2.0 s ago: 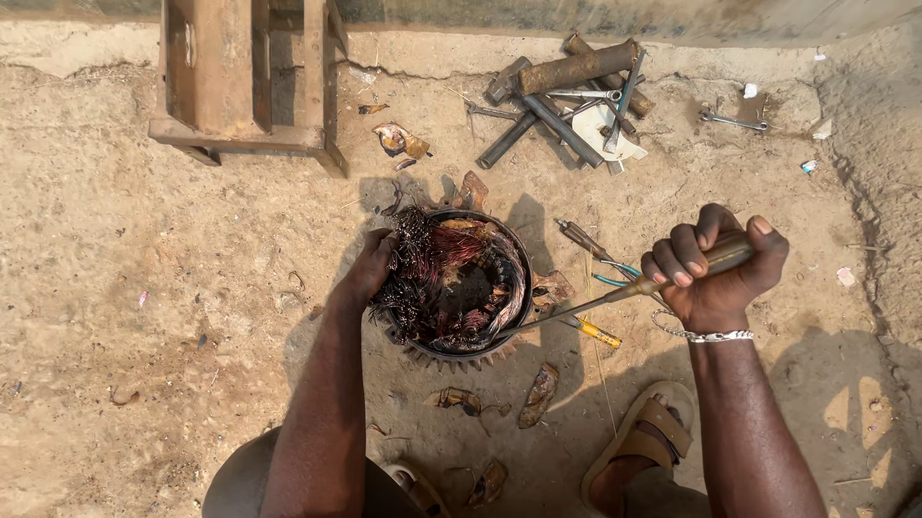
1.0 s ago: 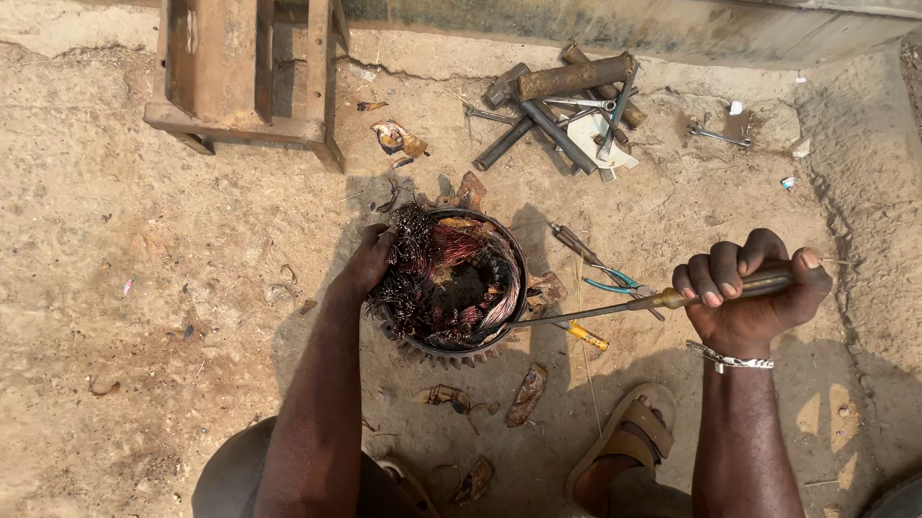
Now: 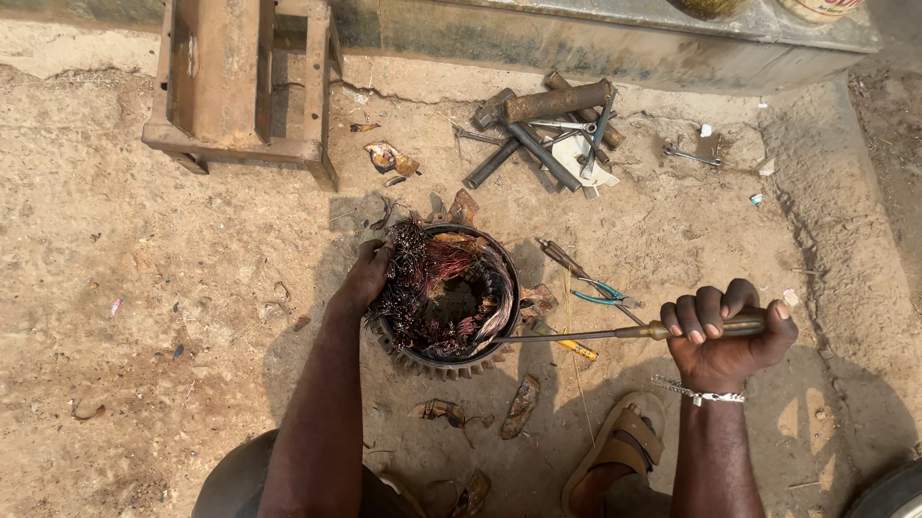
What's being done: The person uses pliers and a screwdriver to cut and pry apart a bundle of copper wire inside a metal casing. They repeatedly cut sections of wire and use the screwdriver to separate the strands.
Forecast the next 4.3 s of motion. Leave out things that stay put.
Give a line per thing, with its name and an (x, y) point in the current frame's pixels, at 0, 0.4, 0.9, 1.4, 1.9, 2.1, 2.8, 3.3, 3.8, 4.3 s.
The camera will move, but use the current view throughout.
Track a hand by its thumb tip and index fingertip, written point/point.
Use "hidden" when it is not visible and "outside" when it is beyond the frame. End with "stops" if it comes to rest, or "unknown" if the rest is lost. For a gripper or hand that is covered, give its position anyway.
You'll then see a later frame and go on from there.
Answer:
long screwdriver with amber handle: (641, 331) (621, 289) (659, 339) (636, 311) (635, 340) (641, 339) (388, 231) (696, 307) (685, 327) (680, 331)
right hand: (781, 307)/(726, 321) (736, 226)/(684, 262) (818, 328)/(755, 340) (774, 286)/(720, 305) (767, 334)/(725, 344) (780, 337)/(732, 345) (376, 239)/(394, 246) (885, 293)/(796, 300) (867, 352)/(785, 341) (860, 358)/(779, 351)

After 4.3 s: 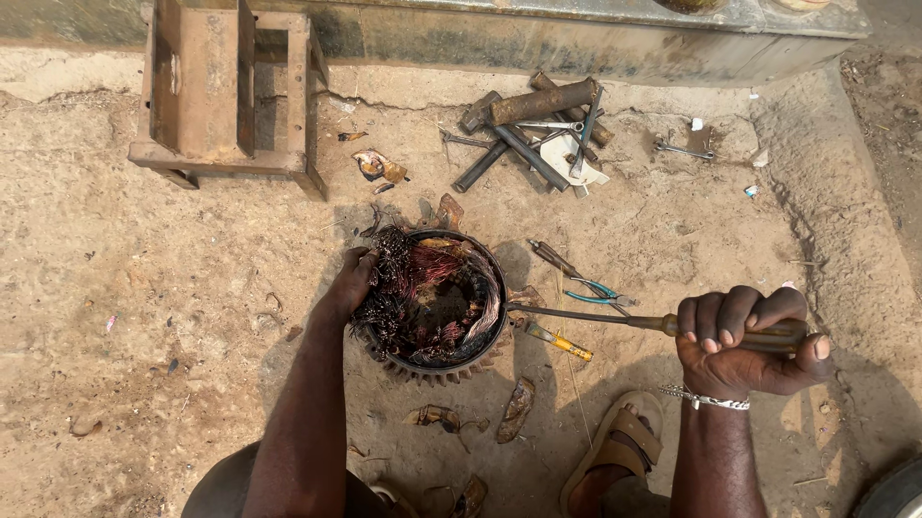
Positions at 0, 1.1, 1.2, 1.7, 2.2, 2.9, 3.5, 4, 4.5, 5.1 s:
long screwdriver with amber handle: (660, 324) (598, 302) (600, 303) (600, 303) (600, 303) (600, 303) (621, 331) (703, 312) (646, 337) (622, 329)
round finned metal casing with copper wire: (432, 302) (436, 300) (439, 306) (439, 314) (437, 315) (402, 329) (425, 350) (431, 317) stops
left hand: (373, 252)/(367, 249) (374, 252)/(368, 251) (377, 254)/(370, 253) (378, 254)/(363, 250) (376, 259)/(364, 253) (326, 266)/(338, 278) (354, 285)/(352, 287) (360, 251)/(359, 264) stops
right hand: (829, 341)/(752, 338) (550, 361)/(554, 342) (544, 332)/(550, 316) (489, 339)/(505, 254) (468, 326)/(488, 244) (564, 301)/(568, 290) (598, 373)/(580, 358) (769, 308)/(763, 290) (807, 357)/(738, 326) (766, 339)/(698, 323)

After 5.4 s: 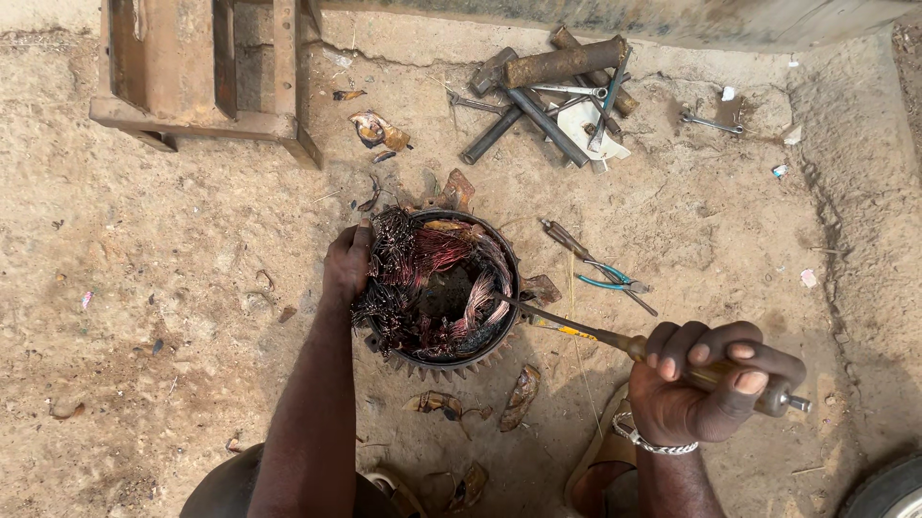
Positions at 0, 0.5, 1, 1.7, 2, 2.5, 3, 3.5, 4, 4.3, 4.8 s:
long screwdriver with amber handle: (641, 350) (625, 374) (552, 382) (390, 144) (525, 203) (662, 294) (633, 321) stops
teal-handled cutting pliers: (612, 281) (612, 281) (612, 281) (612, 281) (612, 281) (612, 281) (612, 281) (612, 281) (612, 281) (646, 301) (624, 257)
round finned metal casing with copper wire: (439, 291) (432, 294) (431, 287) (427, 316) (438, 298) (437, 290) (432, 292) (441, 278) (453, 297) stops
left hand: (364, 221)/(362, 232) (361, 223)/(357, 234) (358, 220)/(349, 227) (362, 226)/(362, 235) (367, 223)/(361, 219) (335, 241)/(341, 244) (346, 335)/(364, 316) (336, 294)/(350, 294) (305, 268)/(275, 258) (368, 252)/(349, 219) (523, 265)/(532, 229)
right hand: (759, 379)/(741, 362) (725, 432)/(709, 403) (588, 435)/(599, 428) (369, 146)/(391, 160) (515, 148)/(526, 168) (590, 272)/(590, 263) (511, 272)/(499, 261) (527, 297)/(521, 299) (574, 319)/(575, 298) (598, 301)/(605, 270) (621, 252)/(634, 234)

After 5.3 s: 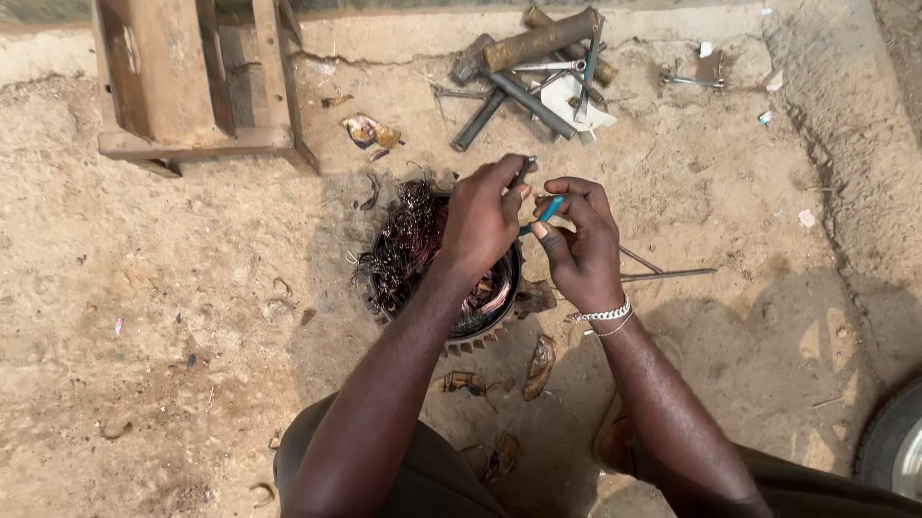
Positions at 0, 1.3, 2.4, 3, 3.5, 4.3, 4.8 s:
teal-handled cutting pliers: (536, 213) hidden (531, 186) (503, 163) (526, 206) (618, 234) (601, 226)
left hand: (523, 189)/(529, 161) (545, 280)/(508, 175) (529, 237)/(507, 185) (512, 212)/(479, 168) (532, 244)/(489, 184) (459, 250)/(460, 238) (439, 271)/(444, 254)
right hand: (536, 231)/(539, 217) (499, 245)/(517, 200) (475, 223)/(472, 208) (452, 219)/(450, 201) (471, 212)/(467, 203) (617, 203)/(633, 215) (559, 239)/(571, 239)

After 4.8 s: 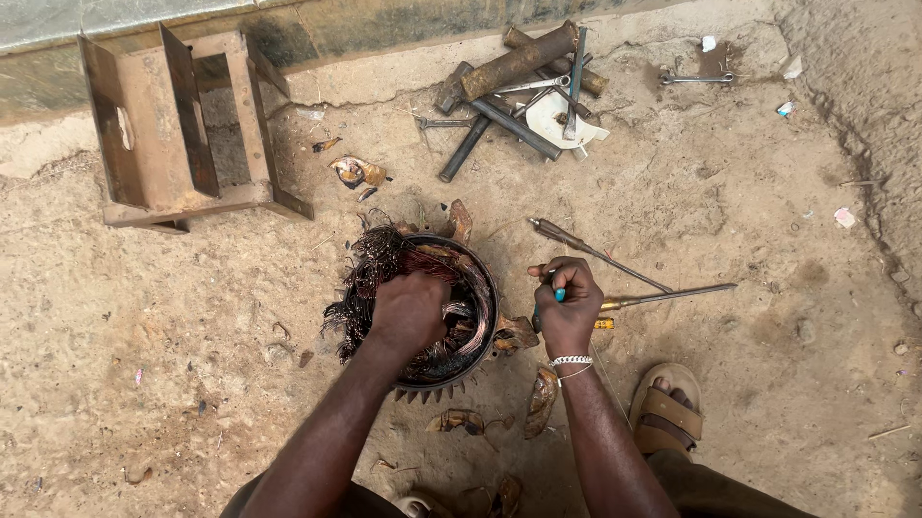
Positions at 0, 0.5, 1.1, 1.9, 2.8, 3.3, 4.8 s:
teal-handled cutting pliers: (556, 288) (562, 277) (489, 294) (491, 307) (494, 311) (516, 290) (569, 294)
left hand: (425, 325)/(431, 308) (488, 305)/(500, 266) (489, 240)/(485, 237) (486, 247)/(489, 220) (499, 259)/(495, 243) (529, 320)/(470, 213) (468, 295)/(469, 287)
right hand: (546, 287)/(555, 289) (575, 270)/(581, 266) (504, 315)/(512, 312) (514, 337)/(523, 332) (507, 341)/(516, 337) (479, 272)/(500, 216) (579, 244)/(562, 250)

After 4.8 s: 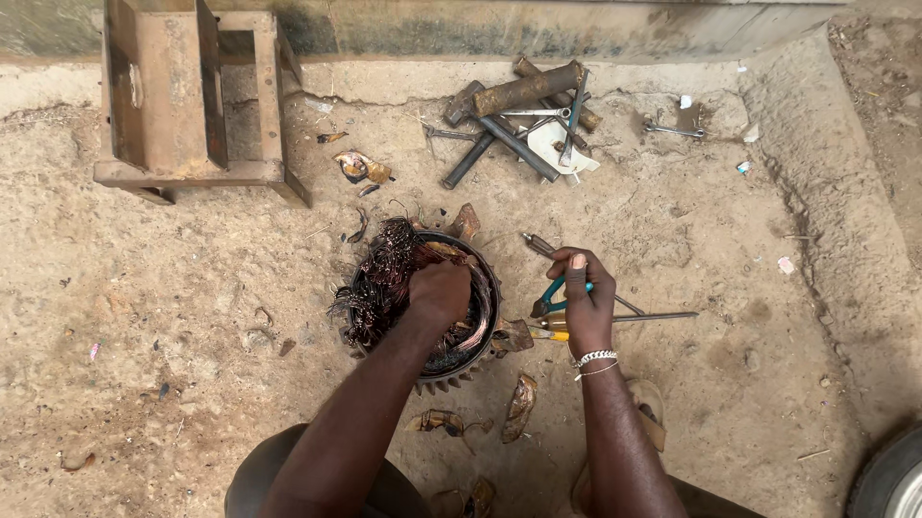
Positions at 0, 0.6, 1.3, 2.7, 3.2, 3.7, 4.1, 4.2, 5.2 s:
teal-handled cutting pliers: (558, 295) (557, 301) (483, 271) (474, 303) (480, 287) (473, 291) (467, 294) (460, 285) hidden
left hand: (454, 295)/(455, 288) (409, 335)/(418, 339) (465, 218)/(452, 204) (475, 249)/(472, 245) (478, 245)/(470, 232) (498, 333)/(448, 223) (487, 321)/(437, 220) (483, 311)/(432, 217) (485, 288)/(445, 217)
right hand: (571, 250)/(553, 256) (556, 283)/(563, 286) (505, 298)/(507, 291) (469, 323)/(478, 321) (473, 308)/(480, 296) (447, 292)/(475, 235) (451, 269)/(477, 238) (446, 262)/(473, 232) (411, 239)/(427, 229)

